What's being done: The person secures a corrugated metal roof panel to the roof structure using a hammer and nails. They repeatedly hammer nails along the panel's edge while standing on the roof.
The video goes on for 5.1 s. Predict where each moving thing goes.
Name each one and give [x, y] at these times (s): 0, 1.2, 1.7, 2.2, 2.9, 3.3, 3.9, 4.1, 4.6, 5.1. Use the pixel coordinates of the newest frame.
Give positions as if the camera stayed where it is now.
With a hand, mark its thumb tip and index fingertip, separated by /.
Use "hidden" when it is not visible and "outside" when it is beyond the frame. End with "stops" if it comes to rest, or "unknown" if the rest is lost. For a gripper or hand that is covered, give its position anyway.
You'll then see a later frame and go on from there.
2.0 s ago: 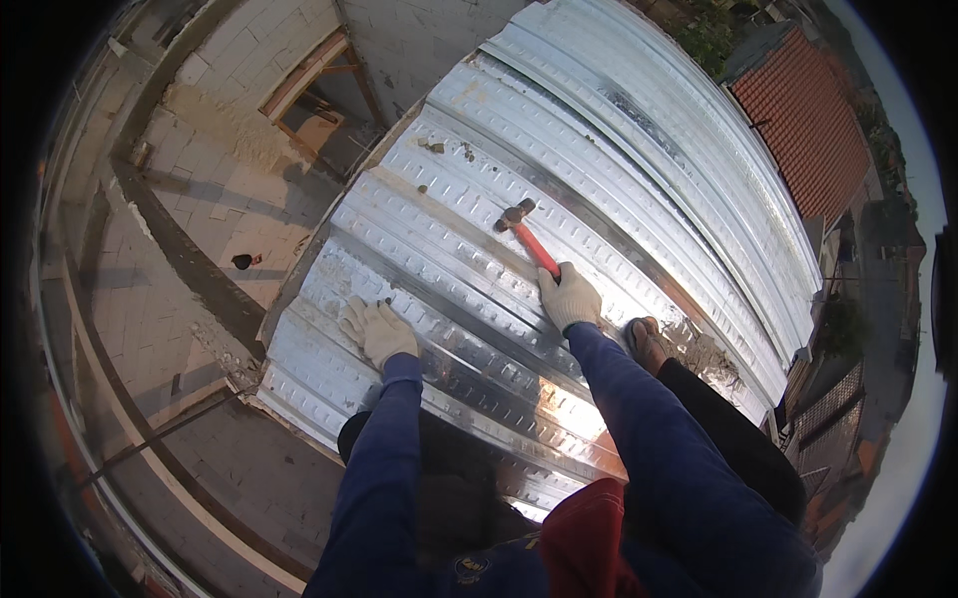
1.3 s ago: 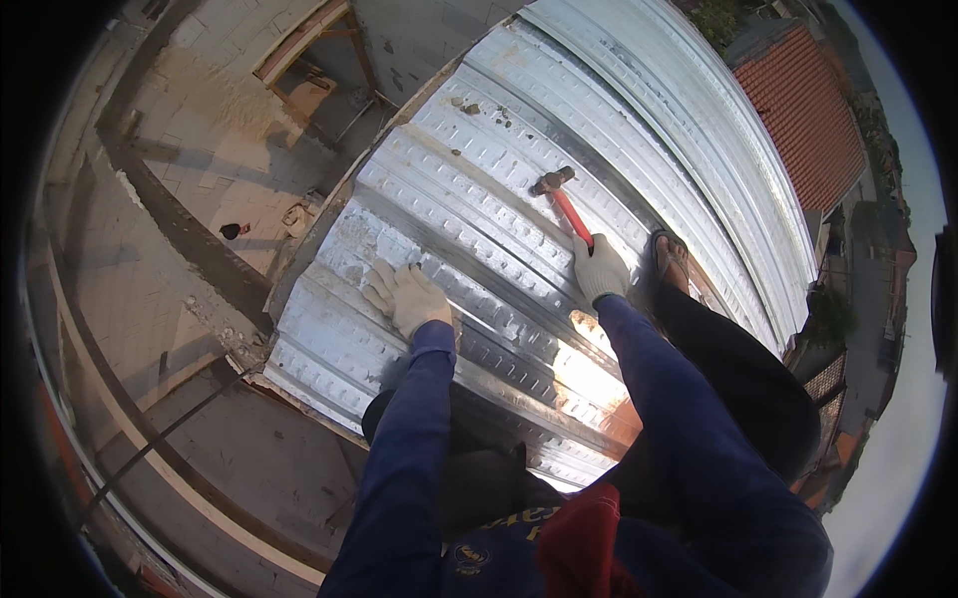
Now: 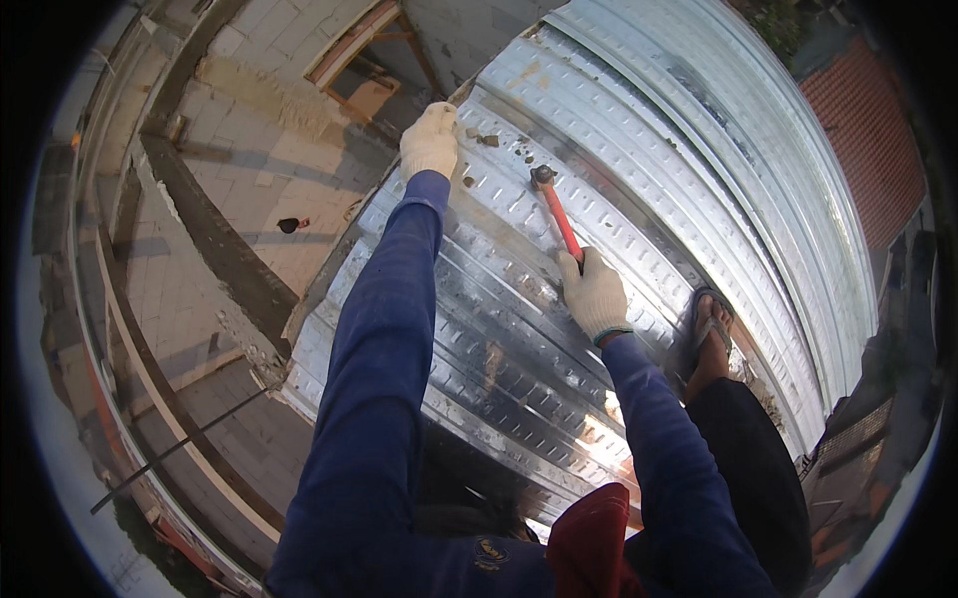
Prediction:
red-handled hammer: [566, 230] [503, 140] [514, 123] [547, 93] [513, 141] [511, 57] [510, 127] [522, 118] [506, 146] [570, 259]
left hand: [446, 114]/[445, 112] [455, 118]/[448, 114] [453, 119]/[450, 117] [460, 179]/[424, 151] [458, 201]/[400, 180] [459, 202]/[399, 181] [458, 200]/[398, 178] stops
right hand: [563, 254]/[577, 263] [510, 171]/[525, 177] [505, 170]/[518, 184] [526, 145]/[529, 150] [511, 160]/[533, 166] [488, 100]/[504, 131] [509, 145]/[536, 167] [509, 152]/[532, 163] [507, 169]/[532, 181] [619, 295]/[632, 279]

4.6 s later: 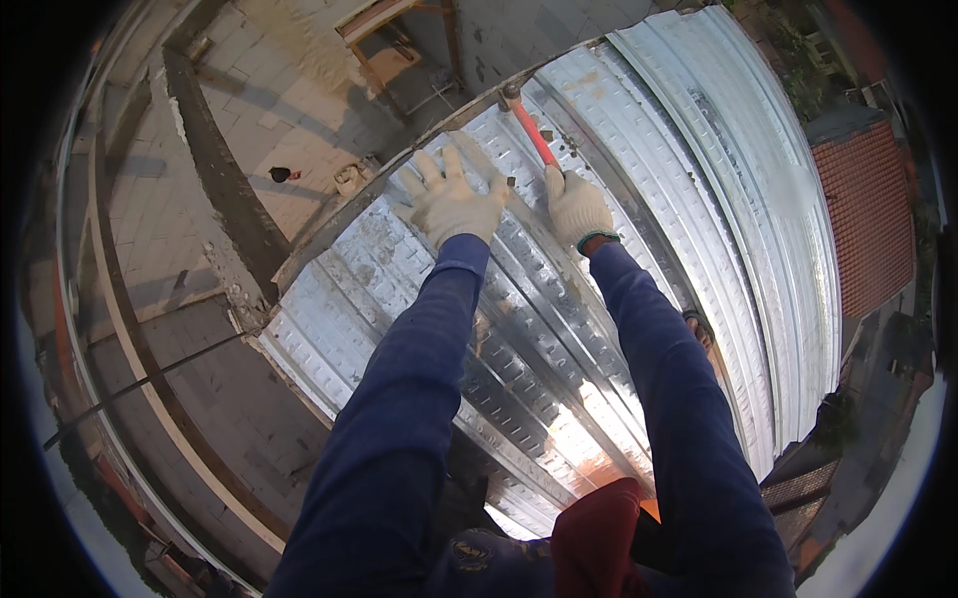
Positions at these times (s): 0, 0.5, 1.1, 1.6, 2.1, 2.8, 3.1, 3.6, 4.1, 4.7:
red-handled hammer: [539, 142] [575, 261] [571, 256] [571, 256] [571, 256] [571, 256] [581, 252] [580, 233] [536, 156] [531, 149]
small metal nail: hidden hidden hidden hidden hidden [610, 329] [454, 161] [468, 121] [475, 121] hidden
left hand: [496, 180]/[443, 147] [500, 178]/[449, 146] [484, 170]/[428, 140] [475, 168]/[423, 138] [478, 171]/[427, 141] [605, 329]/[600, 311] [474, 158]/[465, 153] [471, 115]/[465, 109] [471, 118]/[465, 115] [476, 118]/[470, 117]
right hand: [549, 163]/[565, 181] [625, 300]/[637, 290] [707, 443]/[706, 439] [692, 414]/[685, 416] [704, 400]/[704, 402] [634, 330]/[634, 308] [625, 305]/[633, 286] [612, 287]/[611, 275] [560, 195]/[566, 207] [546, 186]/[550, 191]

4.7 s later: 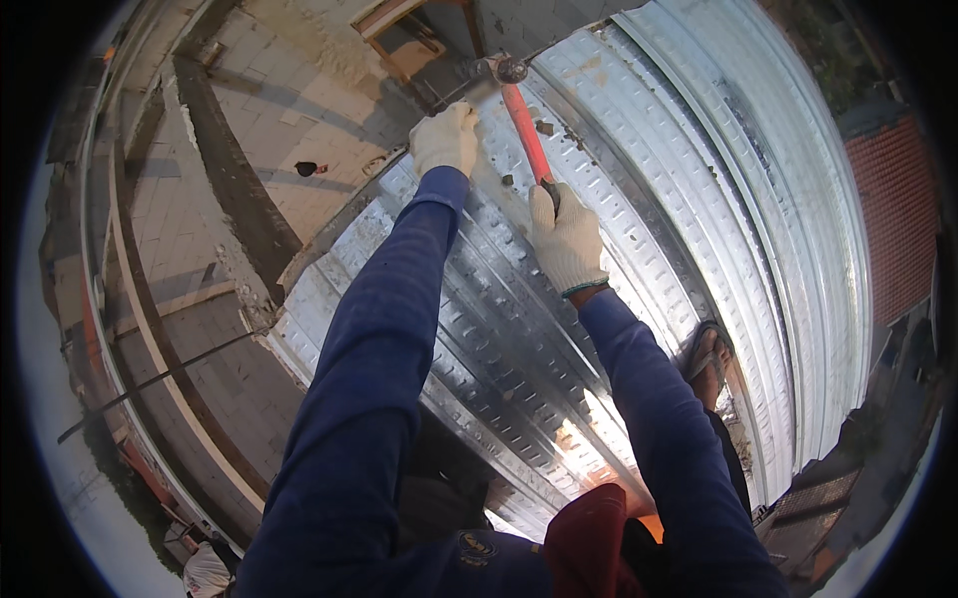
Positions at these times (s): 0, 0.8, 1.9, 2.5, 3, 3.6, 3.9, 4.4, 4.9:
red-handled hammer: [531, 145] [521, 140] [508, 131] [506, 136] [596, 197] [612, 295] stops
corrugated metal roof panel: [775, 172] [775, 172] [775, 172] [775, 172] [775, 172] [775, 172] [782, 196] [832, 176] [768, 174]
left hand: [472, 114]/[468, 113] [471, 122]/[459, 115] [477, 167]/[409, 150] [473, 168]/[410, 153] [476, 170]/[411, 150] [471, 170]/[406, 152] [464, 169]/[401, 151] stops
right hand: [538, 188]/[547, 191] [529, 186]/[542, 195] [525, 173]/[538, 181] [522, 174]/[545, 183] [626, 250]/[635, 232] [771, 312]/[786, 302] [760, 267]/[774, 263] [840, 264]/[847, 248] [785, 271]/[791, 258]

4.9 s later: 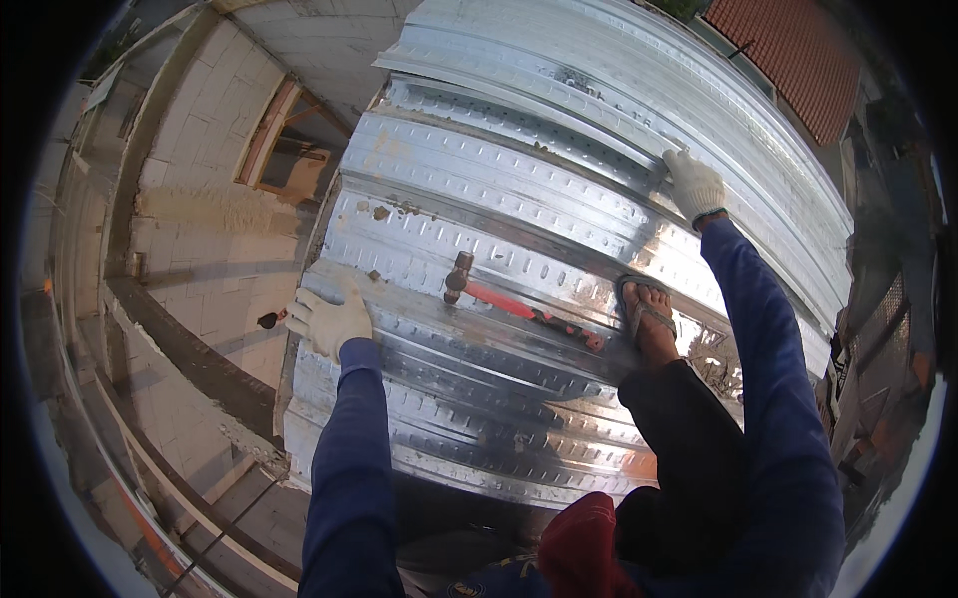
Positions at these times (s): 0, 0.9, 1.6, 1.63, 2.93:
corrugated metal roof panel: [629, 97] [645, 109] [653, 125] stops
left hand: [347, 283]/[301, 294] [341, 280]/[294, 290] [346, 276]/[295, 286] [351, 276]/[299, 285] [517, 373]/[442, 360]
right hand: [679, 179]/[677, 163] [666, 184]/[665, 163] [701, 387]/[721, 378] [699, 393]/[721, 385] [724, 337]/[725, 338]

